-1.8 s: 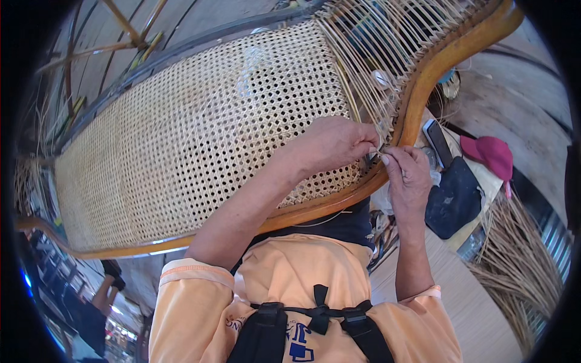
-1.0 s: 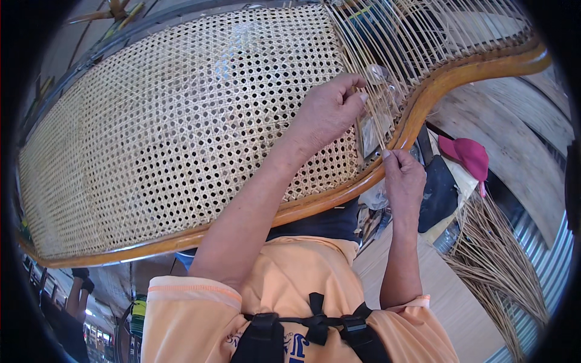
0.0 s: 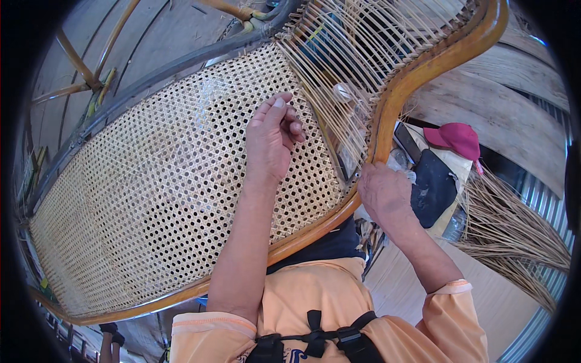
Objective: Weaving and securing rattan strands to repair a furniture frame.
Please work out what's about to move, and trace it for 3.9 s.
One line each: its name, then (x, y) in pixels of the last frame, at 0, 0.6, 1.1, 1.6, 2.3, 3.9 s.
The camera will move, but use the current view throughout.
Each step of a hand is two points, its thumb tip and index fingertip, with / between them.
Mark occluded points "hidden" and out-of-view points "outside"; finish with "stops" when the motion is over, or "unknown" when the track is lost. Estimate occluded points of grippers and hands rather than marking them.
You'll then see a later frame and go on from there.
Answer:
long thin rattan strand: (331, 136) (338, 156) (339, 156) (341, 150) (341, 149) (329, 154)
left hand: (281, 100)/(289, 97) (338, 154)/(338, 160) (345, 152)/(344, 155) (350, 149)/(346, 151) (350, 151)/(345, 156) (336, 162)/(332, 166)
right hand: (369, 187)/(368, 180) (352, 177)/(356, 183) (389, 181)/(385, 177) (377, 185)/(373, 179) (369, 185)/(358, 169) (347, 93)/(344, 92)

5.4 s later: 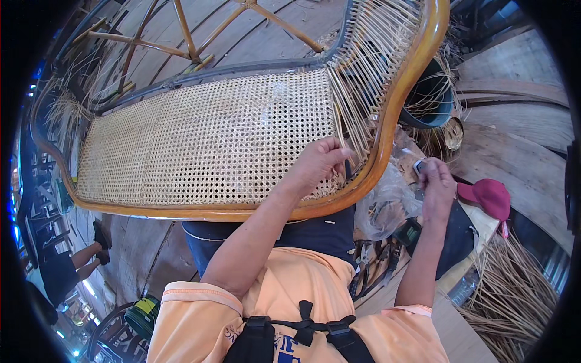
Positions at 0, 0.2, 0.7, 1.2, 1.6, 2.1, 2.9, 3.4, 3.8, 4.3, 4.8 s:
long thin rattan strand: (342, 141) (341, 143) (342, 146) (342, 146) (340, 148) (342, 151) (352, 155) stops
thin glue applicator stick: (406, 154) (383, 160) (367, 168) (365, 171) (411, 161) hidden hidden hidden hidden hidden hidden
left hand: (349, 151)/(350, 157) (346, 151)/(347, 155) (347, 152)/(350, 156) (349, 150)/(342, 160) (345, 152)/(340, 160) (344, 155)/(341, 162) (357, 161)/(355, 164) (358, 161)/(356, 163) (358, 163)/(353, 171) (356, 165)/(352, 169) (358, 155)/(353, 164)
right hand: (432, 162)/(427, 159) (401, 161)/(396, 160) (383, 168)/(380, 166) (379, 175)/(374, 170) (428, 169)/(421, 166) (397, 126)/(396, 128) (419, 170)/(420, 163) (394, 182)/(395, 172) (368, 190)/(367, 179) (363, 191)/(361, 174) (362, 190)/(362, 176)

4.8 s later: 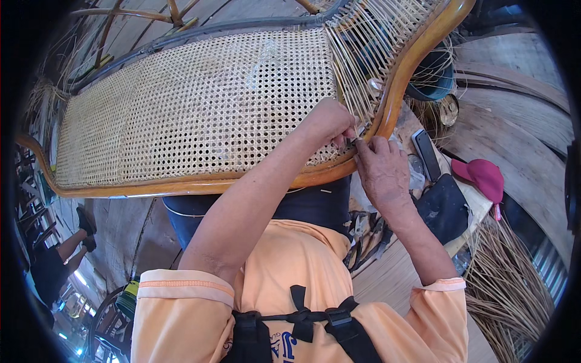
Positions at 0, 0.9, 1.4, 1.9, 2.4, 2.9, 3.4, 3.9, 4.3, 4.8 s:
left hand: (358, 120)/(353, 129) (358, 129)/(353, 133) (351, 119)/(347, 128) (348, 126)/(353, 123) (357, 134)/(358, 133) (357, 134)/(356, 133) (350, 129)/(354, 128) (347, 128)/(353, 126) (347, 126)/(349, 124) (343, 123)/(345, 120)
right hand: (362, 159)/(363, 143) (358, 133)/(382, 126) (359, 138)/(375, 129) (359, 141)/(377, 130) (362, 145)/(380, 136) (366, 142)/(381, 135) (399, 200)/(401, 194) (365, 186)/(367, 182) (378, 194)/(381, 187) (362, 192)/(365, 186)

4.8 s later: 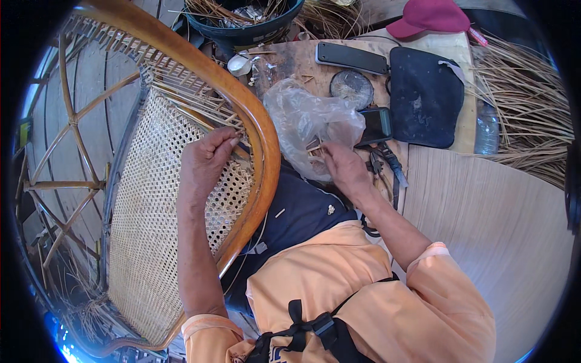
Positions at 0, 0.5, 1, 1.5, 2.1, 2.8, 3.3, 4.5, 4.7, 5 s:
long thin rattan strand: (232, 133) (234, 135) (234, 135) (235, 132) (241, 132) (244, 114) stops
small rattan peg: hidden hidden hidden hidden (333, 156) (264, 133) (258, 134) (264, 129) (262, 131) hidden
left hand: (234, 142)/(235, 135) (233, 142)/(233, 135) (235, 141)/(234, 133) (237, 139)/(236, 131) (239, 138)/(240, 128) (246, 130)/(251, 122) stops
right hand: (327, 156)/(324, 149) (311, 160)/(312, 156) (314, 153)/(313, 149) (318, 160)/(316, 154) (336, 147)/(334, 147) (273, 129)/(264, 123) (267, 129)/(255, 128) (274, 124)/(260, 123) (269, 126)/(256, 120) (272, 131)/(259, 129)

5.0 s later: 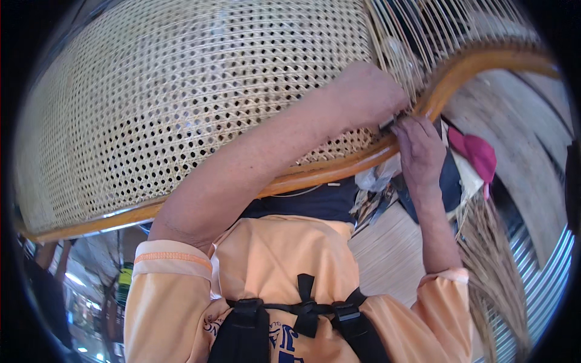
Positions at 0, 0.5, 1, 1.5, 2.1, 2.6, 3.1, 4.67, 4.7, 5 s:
long thin rattan strand: (403, 98) (394, 99) (389, 94) (384, 94) hidden hidden hidden hidden hidden hidden
left hand: (391, 110)/(390, 109) (384, 111)/(389, 103) (350, 85)/(344, 86) (370, 103)/(363, 98) (351, 177)/(366, 157) (331, 166)/(361, 142) (332, 162)/(364, 140) (348, 188)/(350, 179) (347, 188)/(350, 180) (349, 200)/(352, 187)
right hand: (399, 130)/(400, 121) (414, 158)/(422, 148) (408, 137)/(413, 128) (392, 125)/(394, 126) (449, 154)/(446, 148) (377, 162)/(378, 161) (361, 140)/(361, 141) (358, 199)/(360, 194) (357, 199)/(359, 194) (354, 186)/(356, 183)

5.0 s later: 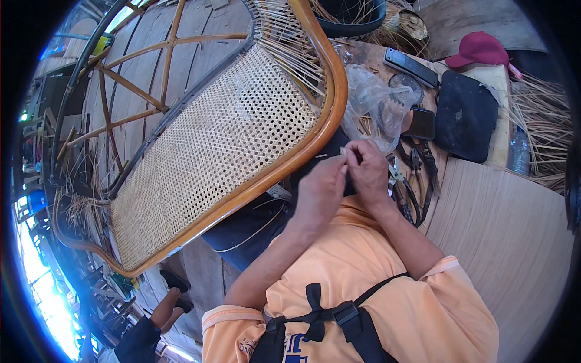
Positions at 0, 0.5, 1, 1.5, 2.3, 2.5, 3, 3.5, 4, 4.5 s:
small rattan peg: (346, 157) (349, 160) (357, 141) (347, 144) (329, 104) (329, 98) (330, 99) (329, 95) (331, 96) hidden
left hand: (340, 163)/(340, 153) (344, 162)/(336, 163) (348, 151)/(351, 167) (345, 150)/(348, 168) (322, 96)/(329, 108) (321, 93)/(326, 104) (322, 91)/(322, 95) (325, 94)/(327, 97) stops
right hand: (347, 153)/(349, 151) (353, 158)/(350, 152) (344, 179)/(349, 136) (354, 150)/(351, 142) (358, 111)/(356, 109) (352, 110)/(350, 108) (352, 112)/(349, 103) (347, 108)/(341, 99) (354, 111)/(344, 107) (340, 84)/(339, 82)

